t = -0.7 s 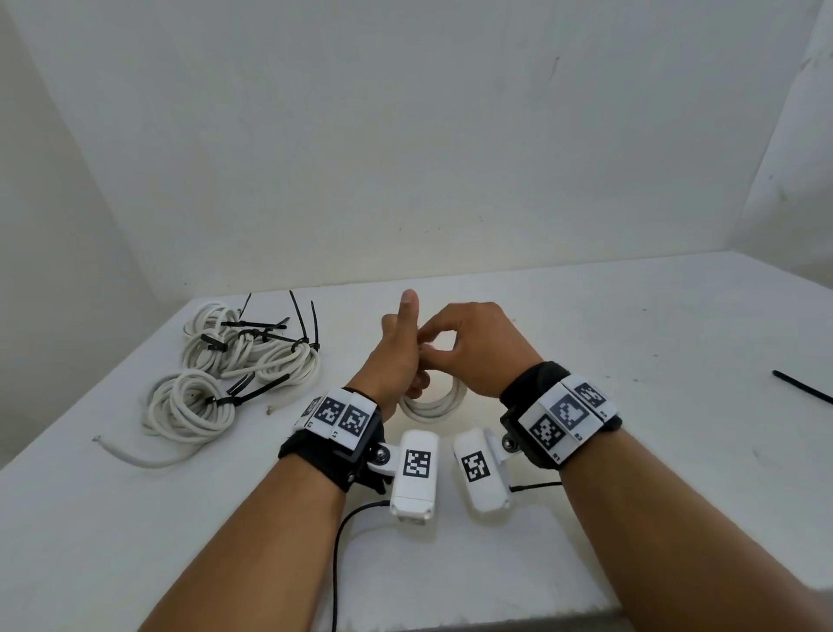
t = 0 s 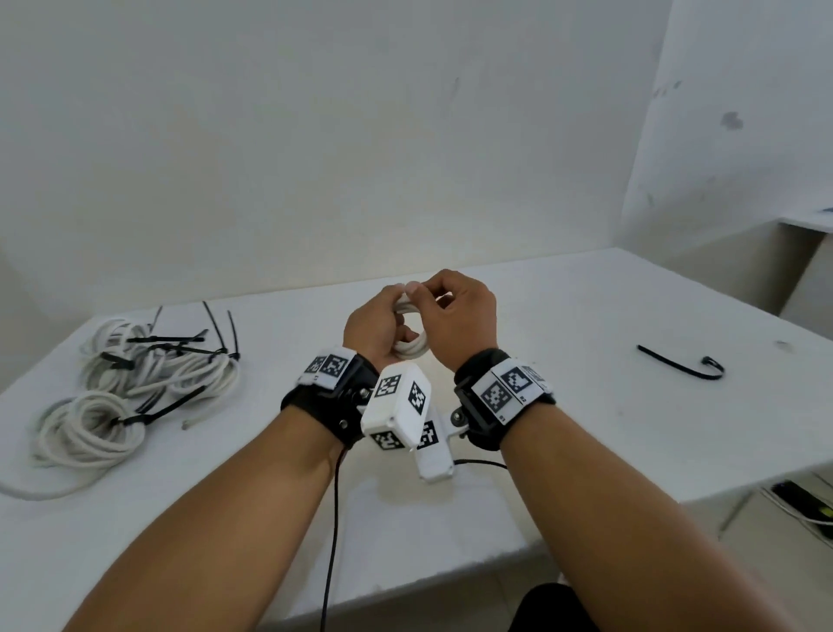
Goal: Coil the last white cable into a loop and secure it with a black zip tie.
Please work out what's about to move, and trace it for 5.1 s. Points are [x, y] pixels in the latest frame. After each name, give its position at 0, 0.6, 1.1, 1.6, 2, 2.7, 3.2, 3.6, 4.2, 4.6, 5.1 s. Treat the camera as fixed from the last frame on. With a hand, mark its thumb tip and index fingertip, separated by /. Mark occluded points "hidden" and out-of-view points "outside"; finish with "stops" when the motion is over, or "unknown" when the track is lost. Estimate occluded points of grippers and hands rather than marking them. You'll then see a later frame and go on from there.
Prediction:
small coiled white cable: [410, 328] [465, 358] [421, 348] [357, 371] [364, 376] [351, 367] [364, 372] [360, 371] [347, 366] [349, 370] [374, 370]
black zip tie: [682, 366] [672, 362] [561, 329] [381, 317] [358, 341] [331, 351] [358, 327] [360, 322] [353, 349] [360, 352] [382, 331]
left hand: [406, 291]/[411, 308] [463, 312]/[450, 334] [416, 307]/[397, 326] [355, 332]/[339, 349] [360, 339]/[359, 335] [339, 327]/[346, 327] [358, 331]/[367, 339] [355, 329]/[356, 344] [343, 327]/[341, 340] [357, 337]/[361, 341] [365, 327]/[380, 341]
right hand: [416, 284]/[419, 304] [673, 368]/[676, 362] [563, 333]/[568, 346] [380, 332]/[391, 322] [367, 353]/[359, 356] [342, 356]/[347, 348] [363, 324]/[373, 325] [376, 303]/[372, 313] [365, 327]/[366, 337] [366, 325]/[371, 329] [398, 303]/[403, 312]

